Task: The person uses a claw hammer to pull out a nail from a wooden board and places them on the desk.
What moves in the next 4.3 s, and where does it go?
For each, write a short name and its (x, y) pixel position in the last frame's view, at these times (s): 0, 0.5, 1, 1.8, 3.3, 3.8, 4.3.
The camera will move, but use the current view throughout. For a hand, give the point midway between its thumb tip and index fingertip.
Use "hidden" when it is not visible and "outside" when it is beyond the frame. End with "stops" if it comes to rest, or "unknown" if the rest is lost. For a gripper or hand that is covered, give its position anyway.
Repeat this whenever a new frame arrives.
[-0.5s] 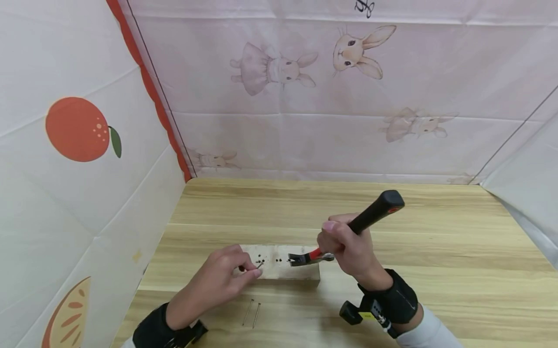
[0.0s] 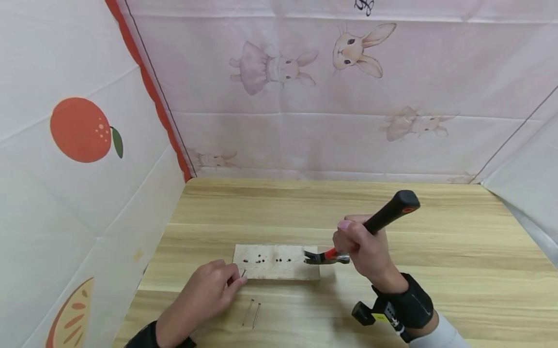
claw hammer with red and black handle: (363, 232) (366, 234) (364, 236) (369, 236) (372, 277) (366, 282) hidden
thin metal nail: (243, 275) hidden hidden (240, 312) (240, 306) stops
left hand: (238, 284) (234, 305) (237, 306) (237, 306) (254, 264) (255, 263) unknown
right hand: (346, 233) (350, 235) (348, 237) (353, 236) (358, 256) (356, 263) unknown

